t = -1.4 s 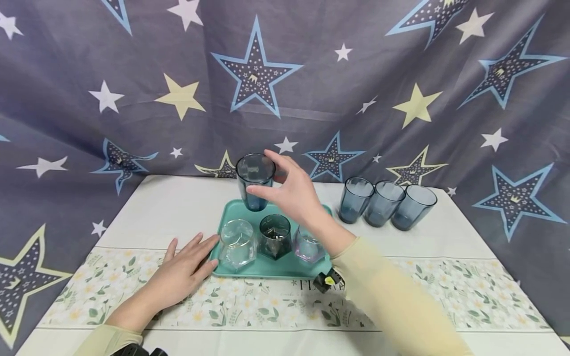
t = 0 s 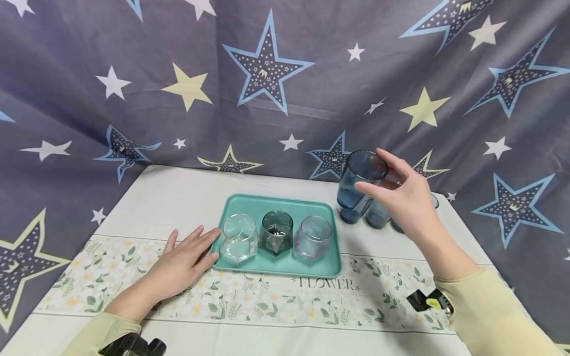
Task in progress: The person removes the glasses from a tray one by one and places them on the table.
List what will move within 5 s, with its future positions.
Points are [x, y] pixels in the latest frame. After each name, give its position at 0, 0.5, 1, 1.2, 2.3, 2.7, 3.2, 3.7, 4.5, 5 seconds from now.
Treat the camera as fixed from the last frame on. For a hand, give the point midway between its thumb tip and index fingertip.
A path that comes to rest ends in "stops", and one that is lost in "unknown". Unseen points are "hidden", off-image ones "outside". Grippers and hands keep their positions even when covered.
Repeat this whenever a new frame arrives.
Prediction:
tall blue glass: [362, 179] [388, 191] [412, 206] [420, 212] [459, 220] [457, 217] [450, 214] stops
right hand: [360, 165] [388, 177] [410, 194] [418, 198] [459, 206] [457, 204] [451, 201] [447, 201] [457, 191] [440, 180]

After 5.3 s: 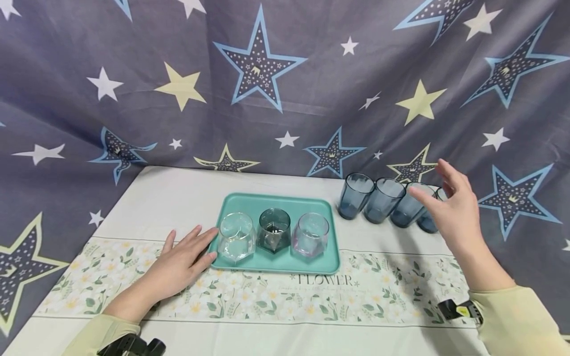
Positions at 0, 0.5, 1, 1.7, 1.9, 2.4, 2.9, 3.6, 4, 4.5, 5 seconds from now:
pink faceted glass: [311, 235] [311, 235] [311, 235] [311, 235] [311, 235] [311, 235] [311, 235] [311, 234] [311, 234] [323, 229] [347, 222]
right hand: [418, 172] [374, 177] [337, 190] [312, 209] [309, 213] [305, 219] [304, 223] [303, 226] [303, 226] [318, 220] [341, 213]

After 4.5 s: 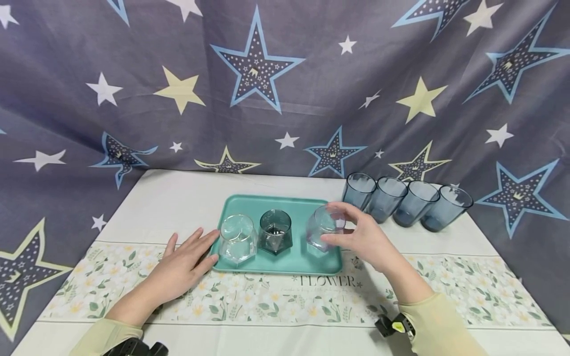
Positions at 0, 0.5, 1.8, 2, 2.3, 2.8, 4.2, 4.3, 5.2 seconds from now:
pink faceted glass: [324, 229] [348, 222] [360, 227] stops
right hand: [318, 220] [341, 213] [355, 215] [354, 216] [353, 217] [353, 217] [351, 201] [347, 200] [304, 201]

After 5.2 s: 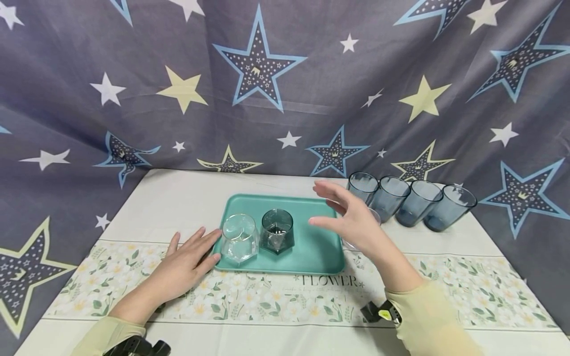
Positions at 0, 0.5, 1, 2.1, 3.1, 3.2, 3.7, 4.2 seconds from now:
dark gray faceted glass: [277, 231] [277, 231] [277, 231] [278, 231] [281, 229] [281, 229] [299, 221] [335, 214]
right hand: [306, 200] [283, 207] [275, 217] [269, 224] [273, 223] [273, 222] [291, 215] [328, 208]

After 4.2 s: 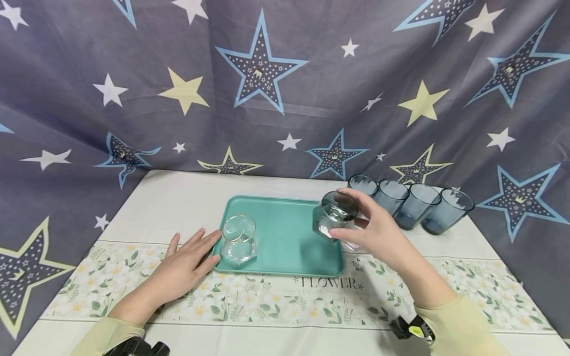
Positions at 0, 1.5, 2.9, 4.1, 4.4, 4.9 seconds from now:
dark gray faceted glass: [335, 216] [408, 208] [409, 222] [397, 234] stops
right hand: [328, 210] [403, 200] [399, 215] [390, 224] stops

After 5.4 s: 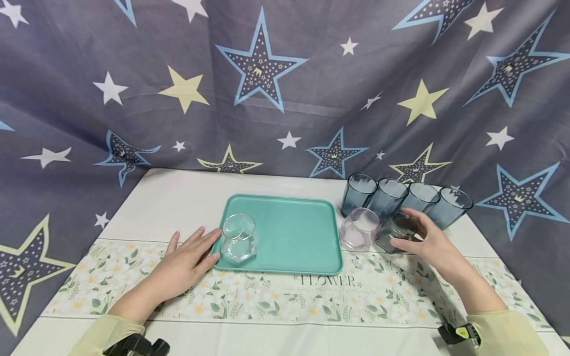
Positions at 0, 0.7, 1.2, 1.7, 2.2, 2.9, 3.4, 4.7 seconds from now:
right hand: [391, 221] [381, 199] [337, 200] [292, 208] [256, 220] [238, 224] [234, 228] [231, 231]

